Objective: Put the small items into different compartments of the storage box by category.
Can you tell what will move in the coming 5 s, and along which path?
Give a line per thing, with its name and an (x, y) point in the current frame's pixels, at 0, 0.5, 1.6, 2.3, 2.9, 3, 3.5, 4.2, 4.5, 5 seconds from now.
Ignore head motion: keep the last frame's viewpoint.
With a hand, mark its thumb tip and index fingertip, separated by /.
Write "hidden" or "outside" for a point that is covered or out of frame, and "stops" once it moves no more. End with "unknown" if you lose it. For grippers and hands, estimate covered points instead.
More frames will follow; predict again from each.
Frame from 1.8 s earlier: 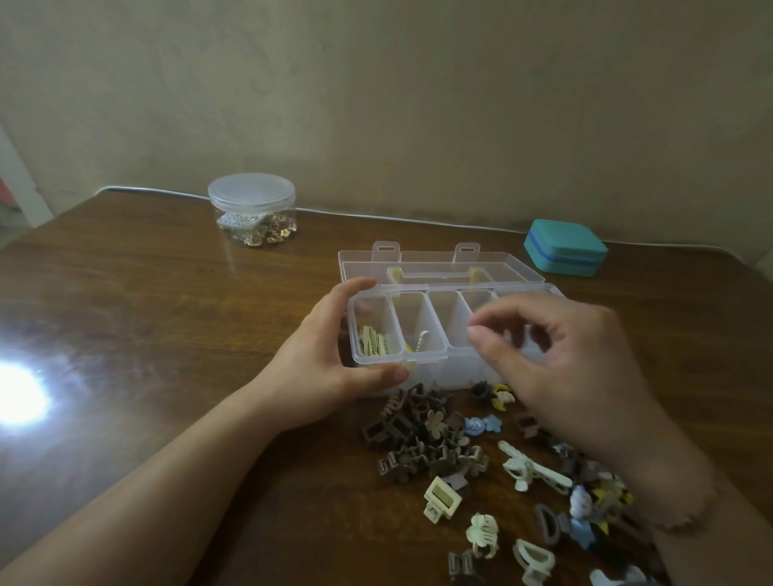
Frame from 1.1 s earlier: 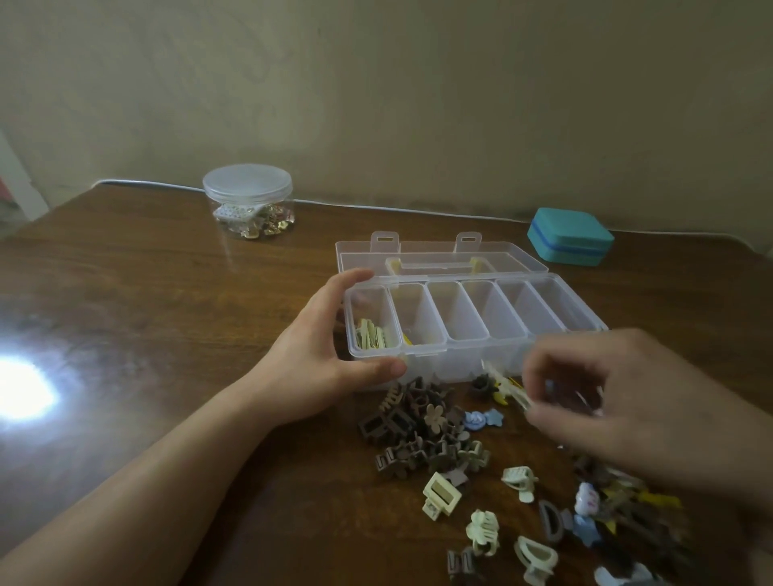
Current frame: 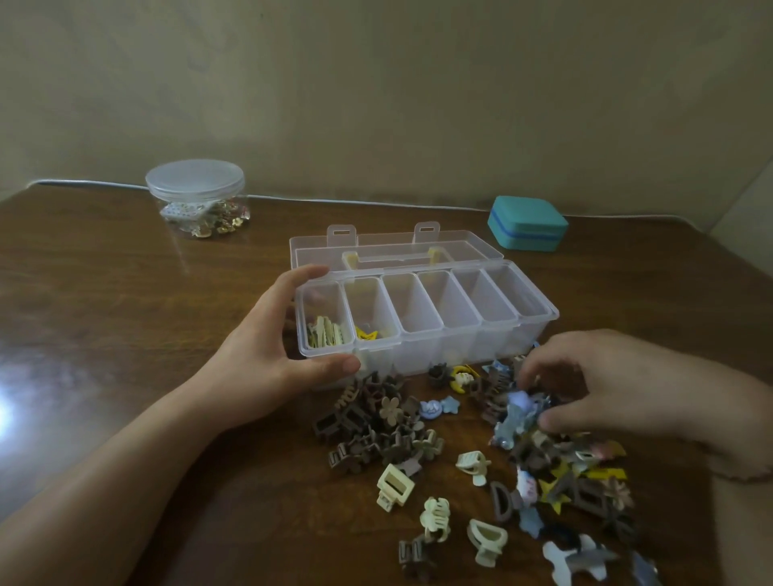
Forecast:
long yellow hair clip: (466, 372) (466, 372) (463, 383) (364, 316) (363, 331) (363, 331) (363, 331) hidden hidden hidden
yellow star hair clip: hidden hidden hidden hidden (525, 447) (522, 446) (507, 439) stops
right hand: (529, 427)/(511, 393) (519, 408)/(494, 389) (455, 394)/(478, 404) (380, 303)/(385, 288) (530, 450)/(511, 420) (516, 435)/(513, 413) (505, 424)/(501, 400) (491, 384)/(466, 367) (464, 345)/(448, 354) (446, 316)/(429, 312)

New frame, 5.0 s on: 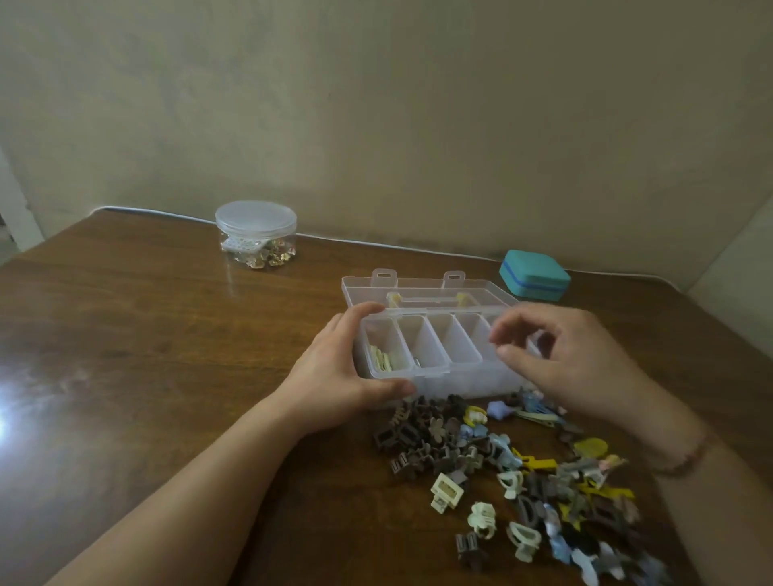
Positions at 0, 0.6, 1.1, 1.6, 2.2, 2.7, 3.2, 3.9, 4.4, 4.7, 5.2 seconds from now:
yellow star hair clip: (534, 462) (538, 454) (519, 400) (416, 358) (416, 358) (416, 358) (416, 358) (416, 358) hidden hidden hidden
thin cream hair clip: (539, 418) (539, 418) (539, 418) (539, 418) (536, 418) (464, 315) hidden hidden hidden hidden hidden
blue snap hair clip: hidden hidden hidden hidden hidden (547, 420) (547, 420) (466, 376) (418, 350) stops
blue hair clip with white charm: hidden (566, 399) (566, 399) (566, 399) (566, 399) (566, 399) (566, 399) (566, 399) (566, 399) (566, 399) (567, 383)
right hand: (496, 351)/(486, 347) (528, 444)/(508, 414) (528, 405)/(526, 400) (470, 321)/(460, 320) (532, 416)/(530, 413) (476, 326)/(481, 326) (523, 354)/(519, 352) (530, 412)/(527, 414) (429, 326)/(418, 329) (568, 313)/(562, 300) (565, 387)/(567, 387)

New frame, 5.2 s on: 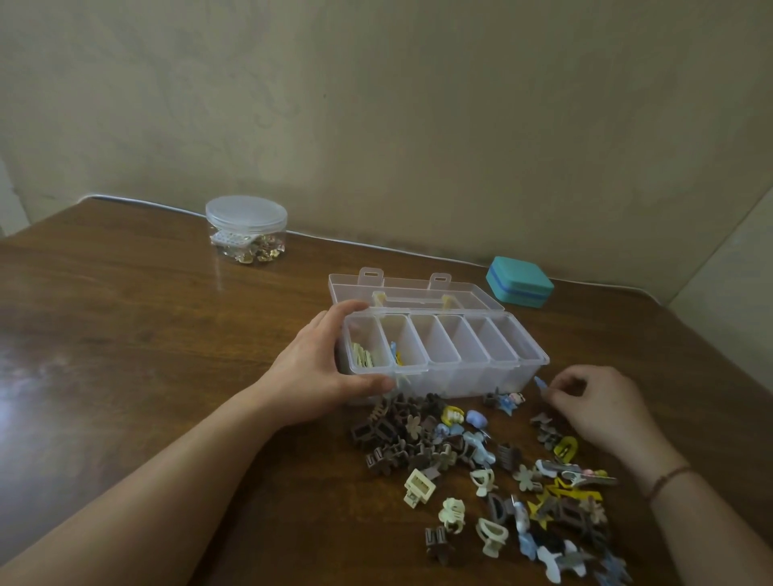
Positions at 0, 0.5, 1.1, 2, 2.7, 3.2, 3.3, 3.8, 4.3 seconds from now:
blue hair clip with white charm: (541, 385) (432, 317) (389, 340) (389, 340) (389, 340) hidden hidden hidden hidden
blue star hair clip: (506, 404) (506, 404) (506, 404) (506, 423) (488, 377) (402, 361) (402, 361) (402, 361) hidden
small pink hair clip: (517, 398) (517, 398) (517, 398) (517, 398) (517, 398) (517, 398) (517, 398) (498, 410) (352, 345)
right hand: (540, 390)/(543, 390) (428, 301)/(426, 300) (505, 400)/(493, 374) (502, 428)/(487, 411) (485, 389)/(476, 373) (470, 336)/(459, 329) (509, 358)/(501, 350) (505, 412)/(493, 403) (370, 344)/(359, 335)

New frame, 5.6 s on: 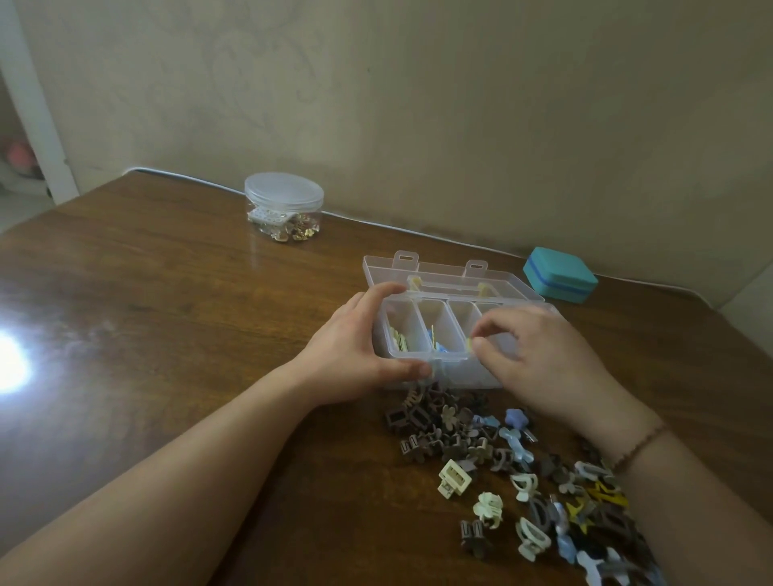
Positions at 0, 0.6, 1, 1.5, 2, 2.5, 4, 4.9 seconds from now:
blue swirl and star hair clip: (486, 422) (486, 422) (485, 426) (491, 320) hidden hidden hidden hidden
lavender star hair clip: (517, 418) (517, 418) (517, 418) (517, 418) (516, 419) (520, 374) hidden hidden
right hand: (472, 339)/(464, 340) (495, 420)/(479, 413) (485, 432)/(478, 413) (504, 337)/(509, 328) (511, 425)/(505, 417) (517, 387)/(512, 369) (497, 442)/(499, 420) (569, 448)/(564, 424)

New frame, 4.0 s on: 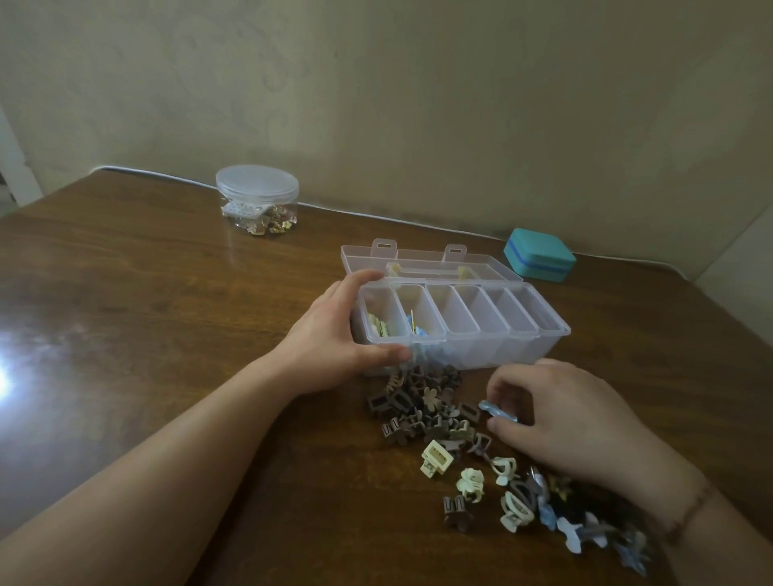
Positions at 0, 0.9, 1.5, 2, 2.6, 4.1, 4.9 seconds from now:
white cloud hair clip: (565, 440) (565, 440) (584, 439) (574, 438) (561, 380) (460, 336) (460, 336)
yellow oval hair clip: (600, 430) (600, 430) (600, 430) (600, 430) (600, 430) (601, 403) hidden
right hand: (477, 417)/(478, 396) (544, 417)/(539, 395) (585, 448)/(566, 420) (560, 435)/(546, 430) (565, 368)/(545, 356) (583, 412)/(588, 401) (594, 394)/(587, 381)

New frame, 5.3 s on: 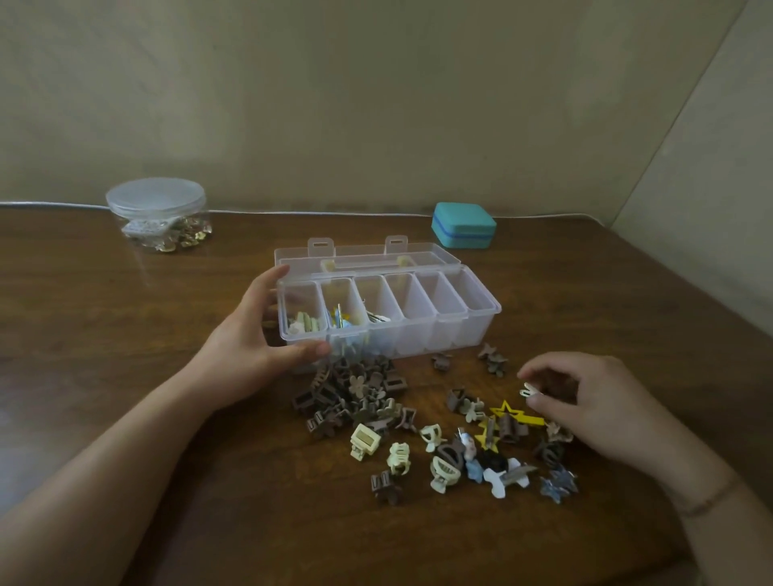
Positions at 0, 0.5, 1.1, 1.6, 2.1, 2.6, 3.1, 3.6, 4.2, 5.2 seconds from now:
cream hair clip with pink and yellow charms: (533, 391) (371, 296) (369, 316) (369, 316) (369, 316) (369, 316) (369, 316) (369, 316) (369, 316) hidden
yellow star hair clip: (516, 414) (516, 414) (508, 413) (507, 399) (361, 295) (365, 297) (365, 297) (365, 297) (365, 297) hidden
hair clip with white charm and blue star: (470, 455) (470, 455) (470, 455) (470, 455) (470, 455) (470, 455) (467, 434) (407, 308) (302, 324) (302, 324)
white bone hair clip: (506, 477) (506, 477) (506, 477) (506, 477) (506, 477) (506, 477) (506, 477) (506, 477) (506, 477) (313, 298)
right hand: (523, 400)/(511, 378) (365, 276)/(363, 268) (514, 418)/(487, 394) (519, 410)/(491, 390) (374, 302)/(373, 304) (449, 450)/(434, 414) (438, 427)/(426, 418) (398, 309)/(394, 294) (348, 277)/(337, 274) (284, 261)/(294, 258)

